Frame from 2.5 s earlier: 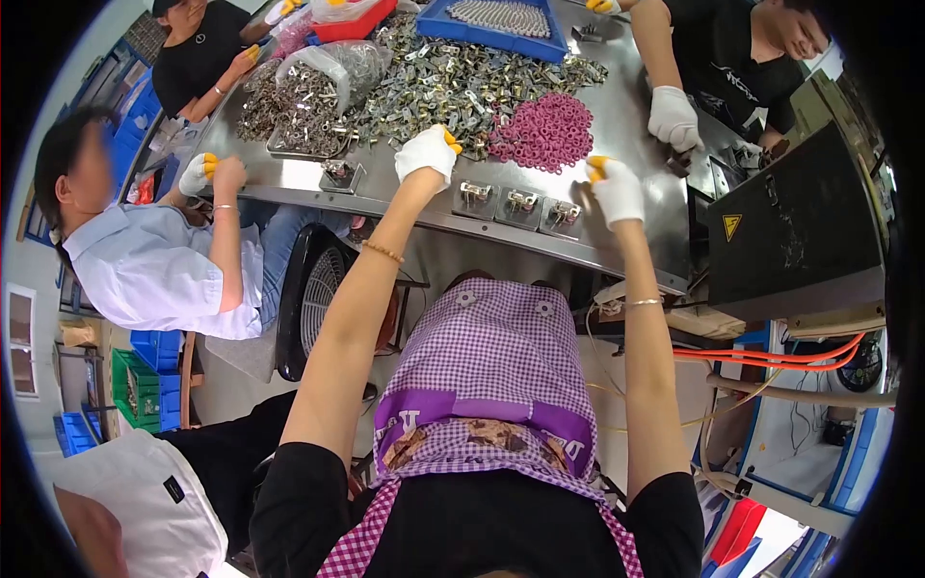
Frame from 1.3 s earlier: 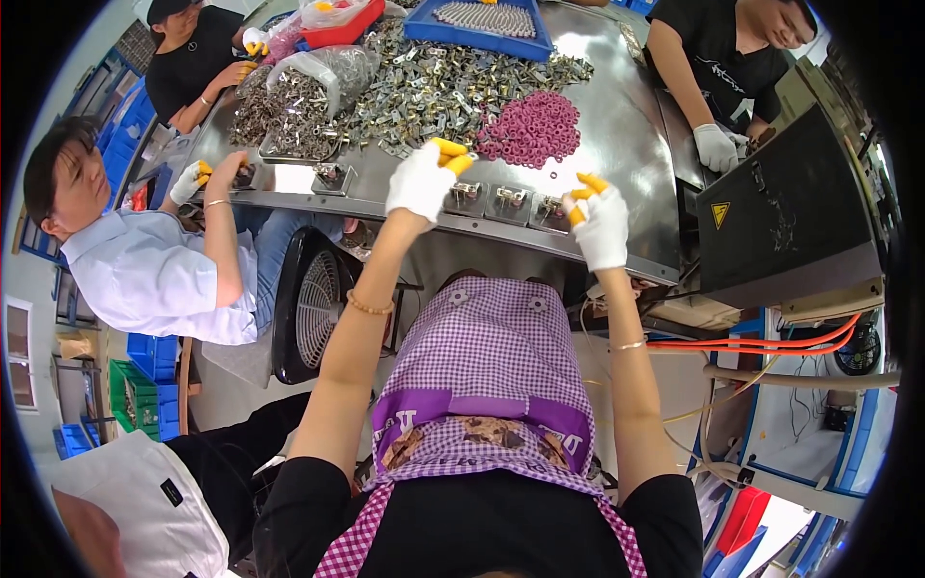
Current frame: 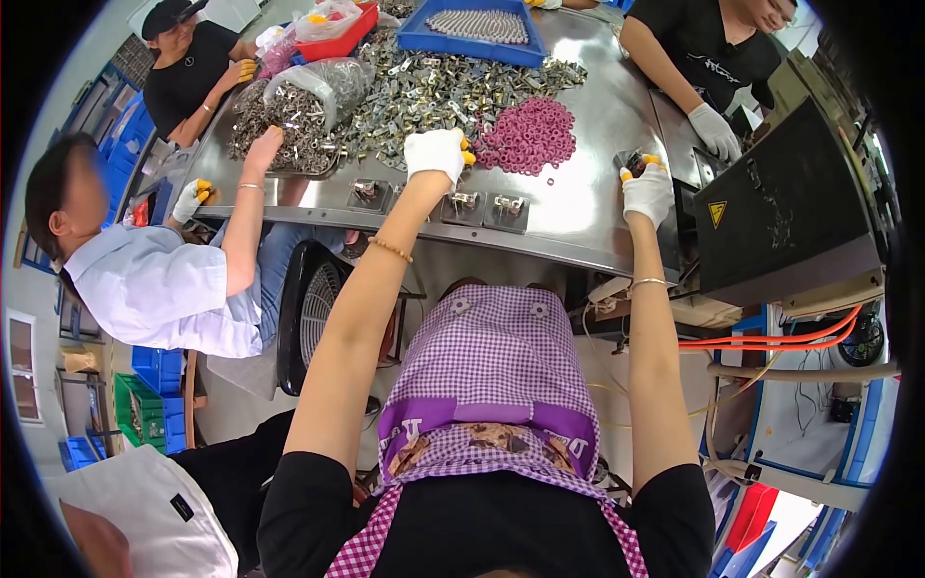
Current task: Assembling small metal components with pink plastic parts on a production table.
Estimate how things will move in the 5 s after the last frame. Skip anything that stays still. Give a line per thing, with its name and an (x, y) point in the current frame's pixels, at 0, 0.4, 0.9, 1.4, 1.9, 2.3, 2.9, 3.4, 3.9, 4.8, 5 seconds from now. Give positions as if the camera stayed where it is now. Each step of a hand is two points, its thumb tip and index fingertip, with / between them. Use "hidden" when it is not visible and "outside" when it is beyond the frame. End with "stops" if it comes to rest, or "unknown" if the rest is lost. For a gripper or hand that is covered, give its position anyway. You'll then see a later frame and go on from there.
square metal assembly jig: (506, 211) (506, 211) (506, 211) (507, 208) (536, 214) (536, 214) (547, 217) (544, 226) (540, 223) (642, 170) (664, 158)
square metal assembly jig: (462, 207) (462, 207) (462, 207) (463, 201) (492, 207) stops
square metal assembly jig: (332, 189) (332, 189) (332, 189) (421, 199) (445, 204) stops
square metal assembly jig: (367, 194) (369, 193) (372, 191) (382, 193) (406, 197) stops
square metal assembly jig: hidden hidden hidden hidden hidden hidden hidden hidden (299, 191) (369, 195) (374, 193)
left hand: (458, 147)/(456, 144) (375, 147)/(378, 138) (345, 182)/(346, 180) (351, 187)/(349, 183) (365, 178)/(367, 170) (455, 170)/(452, 164) (521, 197)/(514, 192) (525, 194)/(520, 191) (528, 199)/(522, 188) (349, 177)/(332, 178) (353, 180)/(337, 179)
right hand: (627, 171)/(642, 170) (630, 171)/(646, 169) (630, 170)/(646, 167) (631, 165)/(651, 154) (566, 187)/(572, 180) (548, 213)/(550, 201) (541, 213)/(543, 201) (541, 228)/(545, 208) (544, 232)/(545, 204) (640, 177)/(652, 172) (598, 167)/(607, 163)

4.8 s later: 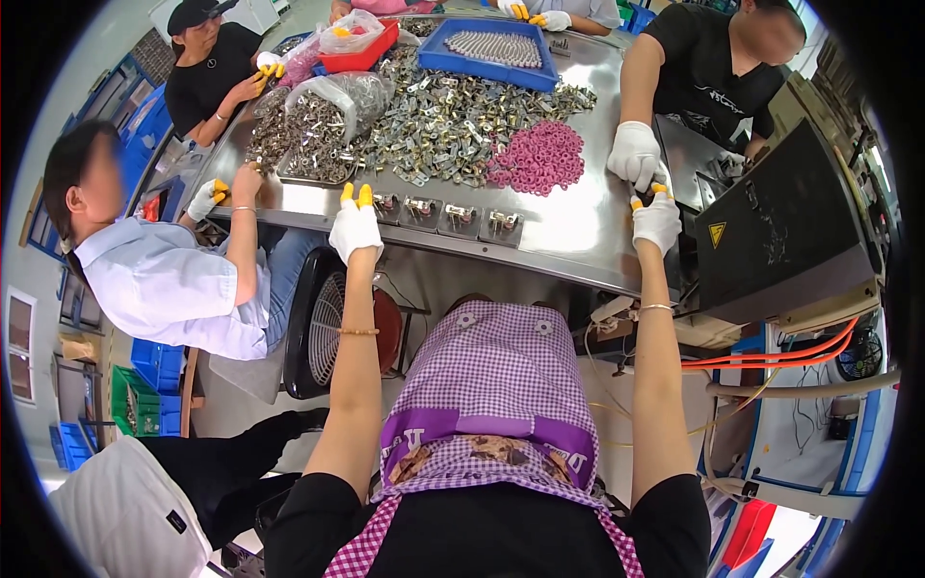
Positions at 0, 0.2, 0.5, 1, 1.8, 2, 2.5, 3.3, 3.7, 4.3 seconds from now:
square metal assembly jig: (646, 194) (667, 182) hidden hidden hidden hidden hidden hidden hidden hidden
square metal assembly jig: (502, 227) (508, 226) (548, 234) (561, 238) (572, 239) (571, 250) (633, 189) (644, 179) hidden hidden
square metal assembly jig: (460, 220) (465, 219) (505, 226) (520, 231) (520, 231) (520, 231) (520, 231) (520, 231) (520, 231) (571, 241)
square metal assembly jig: (421, 212) (426, 211) (464, 219) (527, 230) stops
square metal assembly jig: (384, 208) (389, 207) (424, 214) (484, 223) stops
left hand: (365, 190)/(348, 190) (369, 193)/(353, 191) (395, 200)/(389, 194) (410, 177)/(404, 173) (551, 220)/(546, 216) (555, 220)/(554, 215) (411, 192)/(396, 189) (450, 184)/(443, 182) (470, 187)/(464, 178) (554, 220)/(549, 213)
right hand: (644, 200)/(656, 196) (604, 190)/(613, 186) (567, 186)/(574, 182) (587, 214)/(590, 205) (569, 243)/(573, 228) (567, 252)/(571, 233) (632, 202)/(645, 193) (636, 193)/(653, 185) (576, 191)/(583, 189) (579, 243)/(576, 231)

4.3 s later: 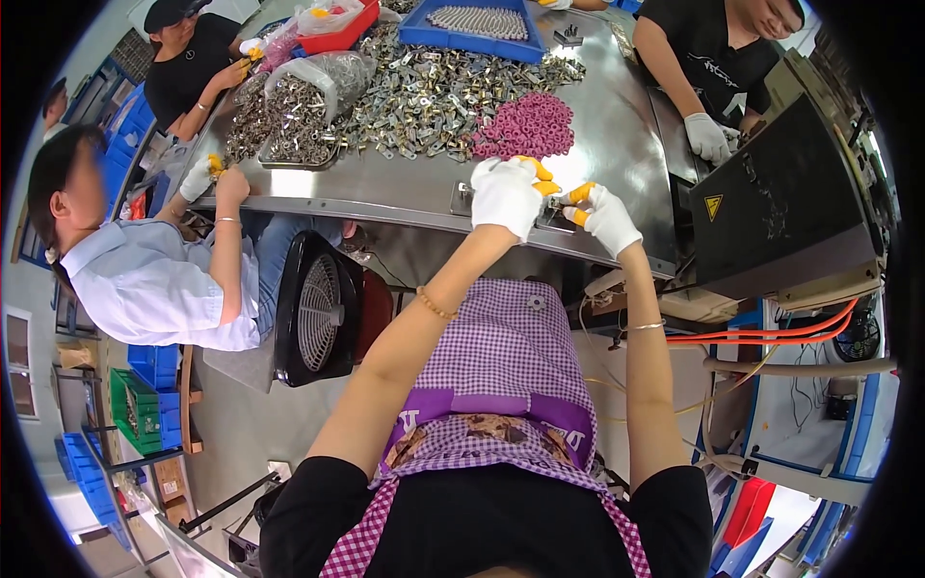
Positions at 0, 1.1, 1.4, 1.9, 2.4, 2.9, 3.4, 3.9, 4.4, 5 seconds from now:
square metal assembly jig: (561, 214) (625, 170) (631, 161) (634, 160) (638, 161) hidden hidden hidden hidden hidden
square metal assembly jig: (515, 205) (515, 205) (515, 205) (515, 205) (550, 212) (553, 213) (553, 213) (565, 210) (567, 204) (627, 163)
square metal assembly jig: (462, 198) (462, 198) (462, 198) (462, 198) (508, 205) stops
left hand: (542, 193)/(536, 186) (456, 158)/(446, 154) (439, 152)/(436, 150) (439, 175)/(438, 172) (462, 189)/(459, 181) (459, 197)/(451, 185) (461, 188)/(455, 180) (541, 195)/(533, 188) (515, 175)/(508, 164) (448, 146)/(437, 151)
right hand: (569, 216)/(566, 204) (624, 178)/(641, 175) (632, 168)/(649, 169) (631, 169)/(648, 169) (631, 167)/(649, 166) (576, 147)/(585, 146) (566, 209)/(570, 195) (563, 214)/(563, 203) (578, 223)/(584, 200) (625, 172)/(641, 165)

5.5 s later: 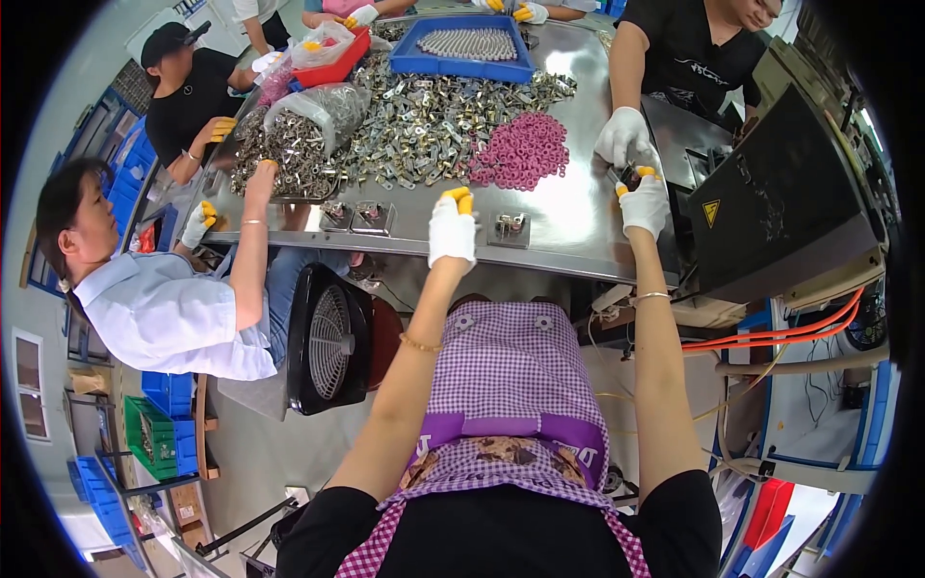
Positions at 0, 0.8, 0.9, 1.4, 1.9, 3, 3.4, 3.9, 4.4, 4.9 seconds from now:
square metal assembly jig: (507, 228) (507, 228) (507, 228) (522, 230) (524, 230) (618, 179) (626, 182) hidden hidden hidden
square metal assembly jig: (371, 218) (371, 218) (371, 218) (371, 218) (371, 218) (371, 218) (485, 224) (542, 231) stops
square metal assembly jig: (335, 215) (335, 215) (335, 215) (335, 215) (335, 215) (333, 220) (421, 226) (490, 233) stops
left hand: (466, 206)/(469, 196) (477, 231)/(471, 214) (476, 229)/(471, 214) (516, 255)/(508, 220) (524, 215)/(514, 212) (326, 192)/(308, 205) (417, 200)/(408, 197) (427, 177)/(419, 176) (452, 183)/(442, 179) (540, 265)/(524, 228)
right hand: (624, 185)/(640, 178) (566, 174)/(574, 173) (567, 177)/(575, 178) (547, 229)/(544, 220) (545, 235)/(545, 222) (625, 195)/(639, 188) (630, 184)/(645, 176) (566, 178)/(571, 172) (568, 189)/(574, 183) (552, 230)/(550, 219)

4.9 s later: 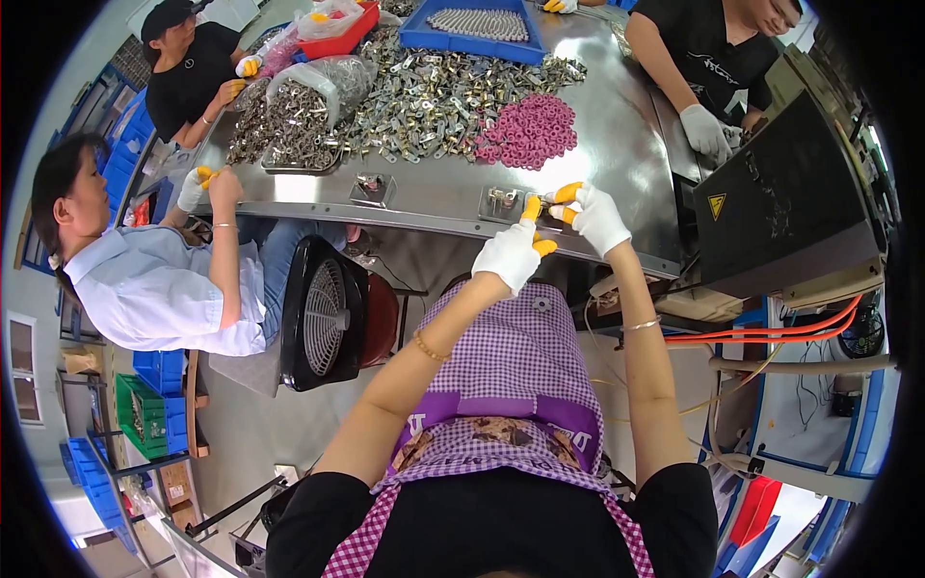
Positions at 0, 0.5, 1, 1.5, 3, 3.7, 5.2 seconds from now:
square metal assembly jig: (551, 212) (557, 211) (566, 204) (637, 162) hidden hidden hidden
square metal assembly jig: (502, 204) (502, 204) (502, 204) (502, 204) (502, 204) (543, 212) (637, 161)
left hand: (544, 245)/(529, 207) (537, 194)/(529, 187) (512, 175)/(509, 163) (449, 143)/(444, 140) (474, 205)/(467, 188) (530, 201)/(518, 192) (446, 161)/(439, 152)
right hand: (557, 211)/(556, 200) (554, 213)/(555, 202) (571, 222)/(576, 200) (631, 170)/(645, 163) (550, 199)/(556, 194) (545, 216)/(547, 197) (632, 170)/(648, 167)

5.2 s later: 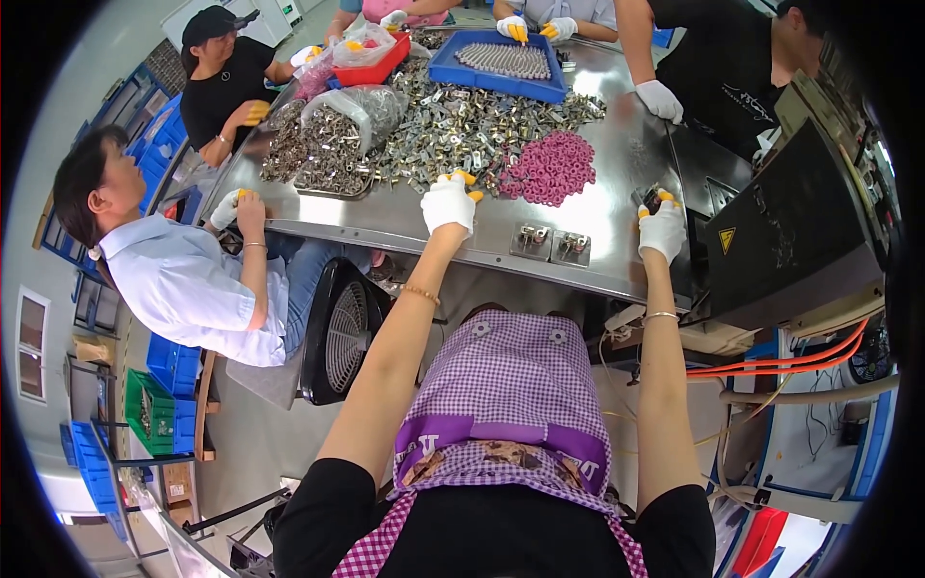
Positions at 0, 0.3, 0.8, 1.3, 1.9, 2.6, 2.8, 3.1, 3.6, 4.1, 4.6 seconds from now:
square metal assembly jig: (649, 199) (653, 200) (644, 206) (621, 223) hidden hidden hidden hidden hidden hidden hidden
left hand: (471, 193)/(464, 184) (468, 198)/(463, 193) (491, 216)/(481, 210) (490, 217)/(488, 218) (534, 209)/(532, 211) (491, 197)/(490, 196) (466, 202)/(465, 199) (459, 223)/(456, 220) (450, 226)/(445, 224) (432, 228)/(430, 225) (451, 259)/(448, 254)
right hand: (648, 207)/(663, 204) (648, 210)/(663, 205) (650, 206)/(662, 195) (632, 210)/(643, 194) (667, 174)/(684, 170) (622, 147)/(639, 142) (624, 154)/(642, 150) (637, 183)/(655, 181) (628, 206)/(647, 197) (581, 218)/(591, 194) (523, 267)/(515, 234)

